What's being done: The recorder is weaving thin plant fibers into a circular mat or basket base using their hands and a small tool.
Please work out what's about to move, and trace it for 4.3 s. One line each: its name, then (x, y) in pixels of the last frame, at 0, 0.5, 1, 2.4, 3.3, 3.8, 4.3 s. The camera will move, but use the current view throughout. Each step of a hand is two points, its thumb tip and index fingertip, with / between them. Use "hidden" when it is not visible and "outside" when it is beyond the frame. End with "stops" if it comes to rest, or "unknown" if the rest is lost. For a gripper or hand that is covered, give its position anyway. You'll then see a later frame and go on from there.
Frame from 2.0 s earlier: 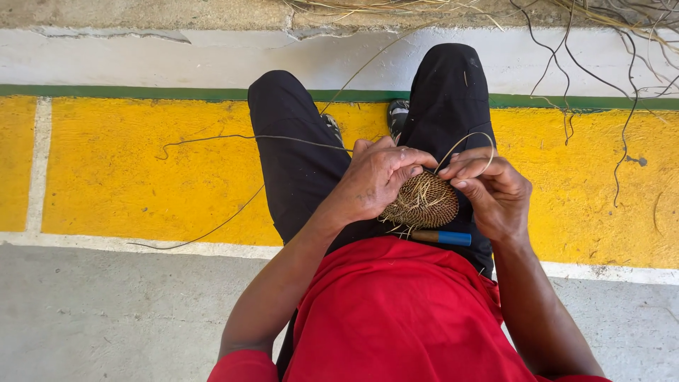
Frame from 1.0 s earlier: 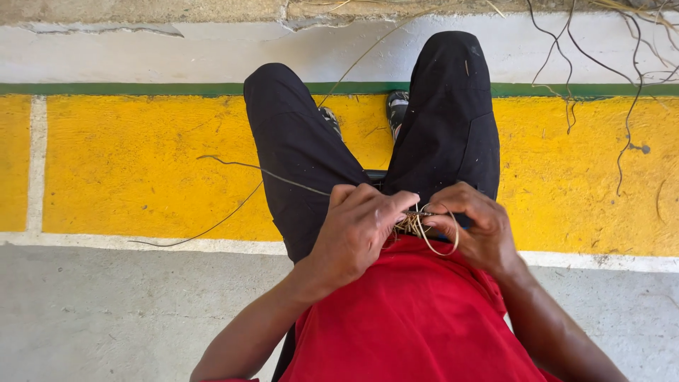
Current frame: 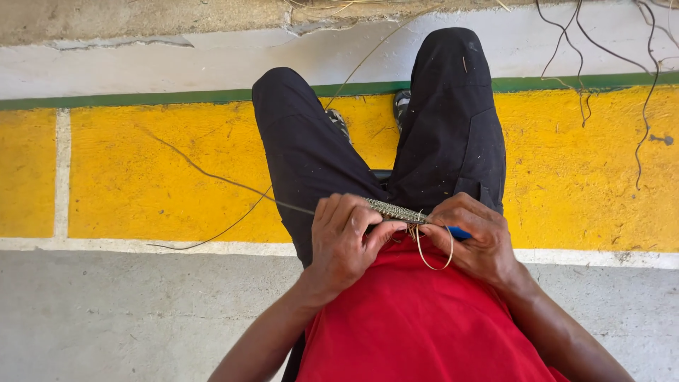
round woven fiber mat: (390, 211) (412, 213) (418, 197) (416, 189) (418, 194) stops
pale fiber weaving strand: (437, 267) (453, 225) (453, 137) (458, 126) (462, 130) (468, 138) (458, 178)
left hand: (405, 228)/(381, 217) (404, 197)/(412, 193) (417, 166)/(419, 167) (414, 162)/(428, 157) (407, 168)/(432, 157) stops
right hand: (426, 232)/(433, 222) (434, 184)/(432, 179) (438, 151)/(448, 156) (600, 92)/(572, 101) (439, 180)/(445, 170) (439, 176)/(443, 172) (451, 168)/(449, 160)

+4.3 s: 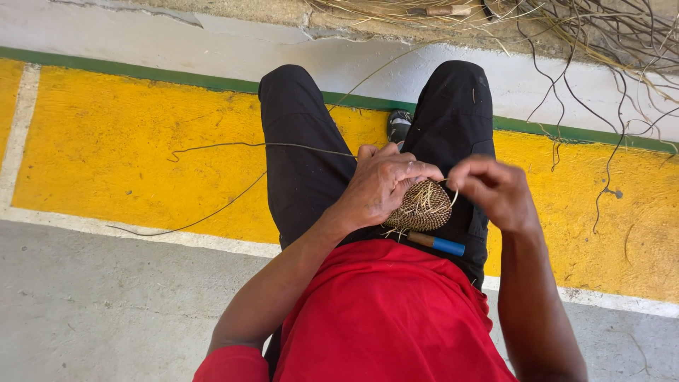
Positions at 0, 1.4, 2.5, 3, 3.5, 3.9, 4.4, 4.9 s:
pale fiber weaving strand: (455, 194) (453, 162) (461, 167) (471, 170) (481, 173) (447, 151) (466, 157) (476, 155)
left hand: (413, 179)/(440, 174) (420, 171)/(427, 169) (415, 172)/(434, 167) (419, 178)/(438, 177) (424, 179)/(439, 179) (427, 179)/(437, 181) (417, 170)/(436, 169) (421, 176)/(441, 169)
right hand: (450, 184)/(449, 176) (479, 160)/(476, 151) (436, 182)/(441, 178) (439, 174)/(438, 170) (446, 158)/(442, 166) (469, 108)/(479, 137) (463, 210)/(470, 189) (449, 186)/(455, 180)

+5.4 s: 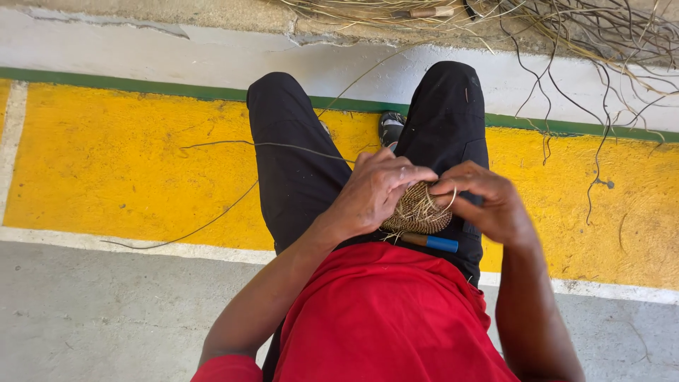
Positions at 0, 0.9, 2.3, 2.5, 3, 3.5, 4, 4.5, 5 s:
round woven fiber mat: (417, 208) (422, 216) (417, 216) (415, 212) (400, 200) (412, 192) (415, 206) (414, 201) (410, 197)
blue-handled awl: (429, 242) (429, 242) (429, 242) (429, 242) (427, 241) (427, 222) (436, 244) (431, 241) (432, 233)
pale fiber weaving strand: (453, 196) (453, 159) (424, 137) (459, 169) (419, 150) (428, 184) (438, 213) (441, 213) (437, 184)
left hand: (409, 184)/(434, 175) (411, 195)/(438, 190) (419, 183)/(421, 183) (418, 173)/(419, 174) (398, 174)/(391, 169) (403, 192)/(396, 176) (408, 210)/(402, 199) (406, 214)/(402, 203) (405, 205)/(398, 189)
right hand: (440, 195)/(439, 184) (444, 162)/(448, 182) (438, 143)/(457, 166) (491, 158)/(479, 163) (421, 239)/(426, 222) (420, 229)/(422, 200) (421, 246)/(421, 218) (418, 240)/(414, 213) (419, 236)/(415, 204)

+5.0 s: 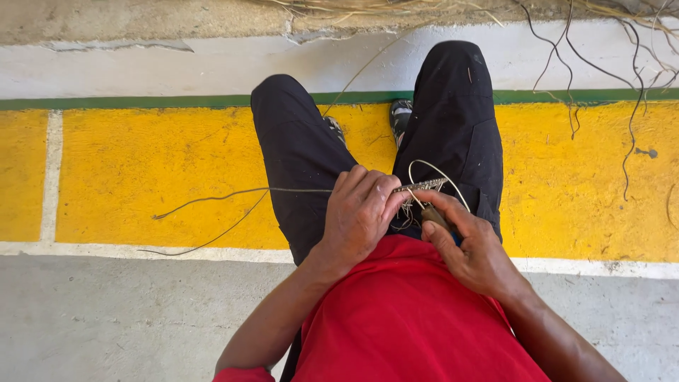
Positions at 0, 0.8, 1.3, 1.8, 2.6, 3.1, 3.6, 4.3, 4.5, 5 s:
blue-handled awl: (439, 223) (435, 227) (429, 201) (431, 209) (433, 220) (432, 215) (442, 226) (441, 226) (431, 220) (441, 227)
pale fiber weaving strand: (439, 172) (434, 179) (453, 152) (458, 161) (456, 172) (458, 170) (463, 167) (463, 172) (464, 169) (471, 163)
left hand: (408, 196)/(398, 181) (403, 202)/(393, 189) (411, 191)/(398, 166) (409, 192)/(403, 177) (409, 198)/(407, 188) (406, 200)/(405, 193) (405, 203)/(403, 187) (403, 207)/(404, 191) stops
right hand: (426, 227)/(420, 193) (419, 230)/(412, 197) (425, 211)/(416, 181) (429, 219)/(417, 190) (430, 221)/(414, 197) (426, 224)/(415, 194) stops

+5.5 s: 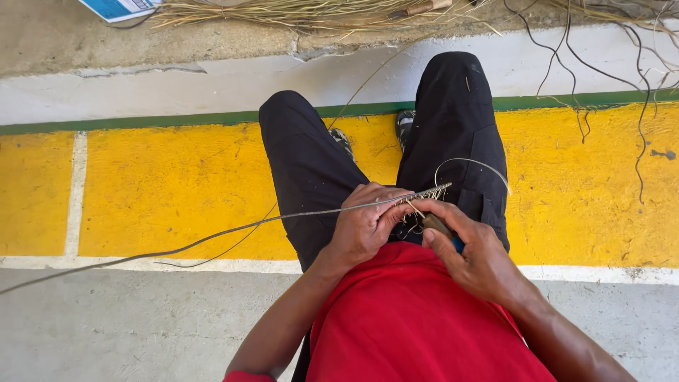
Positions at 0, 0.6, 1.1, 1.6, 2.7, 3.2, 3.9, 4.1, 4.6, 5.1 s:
round woven fiber mat: (416, 196) (415, 191) (414, 194) (412, 192) (398, 187) (390, 208) (384, 213) (384, 212) (381, 212) (385, 208)
pale fiber weaving strand: (473, 161) (471, 155) (466, 154) (464, 147) (431, 111) (440, 251) (433, 232) (433, 229) (442, 229) (426, 236)
left hand: (407, 208)/(410, 191) (404, 207)/(410, 187) (406, 209)/(410, 191) (405, 208)/(411, 184) (363, 167)/(371, 167) (382, 251)/(367, 234) (376, 239)/(363, 223) (382, 237)/(357, 226) (398, 236)/(366, 233) (392, 231)/(370, 221)
right hand: (425, 231)/(416, 200) (421, 231)/(414, 198) (424, 233)/(413, 201) (425, 232)/(415, 198) (440, 202)/(445, 189) (423, 235)/(424, 219) (408, 241)/(405, 226) (410, 239)/(406, 228) (411, 236)/(408, 225) (419, 231)/(419, 218)

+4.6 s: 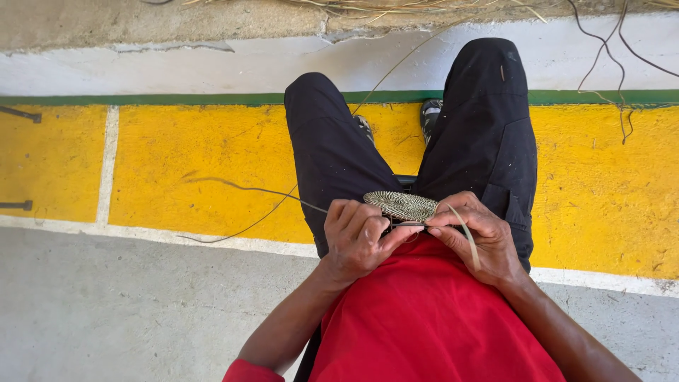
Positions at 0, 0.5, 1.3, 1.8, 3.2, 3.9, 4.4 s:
round woven fiber mat: (402, 207) (406, 203) (423, 207) (431, 203) (429, 199) (440, 209) (437, 210)
pale fiber weaving strand: (466, 228) (447, 234) (451, 195) (480, 153) (465, 168) (449, 196) (470, 166)
left hand: (419, 233)/(385, 226) (412, 227)/(391, 215) (417, 205)/(413, 197) (425, 193)/(427, 184) (430, 182)/(431, 177) (426, 195)/(429, 188) (420, 190)/(429, 185)
right hand: (432, 233)/(430, 222) (440, 229)/(441, 215) (442, 211)/(445, 201) (459, 177)/(460, 193) (447, 198)/(451, 193) (450, 187)/(443, 179) (455, 174)/(447, 168)

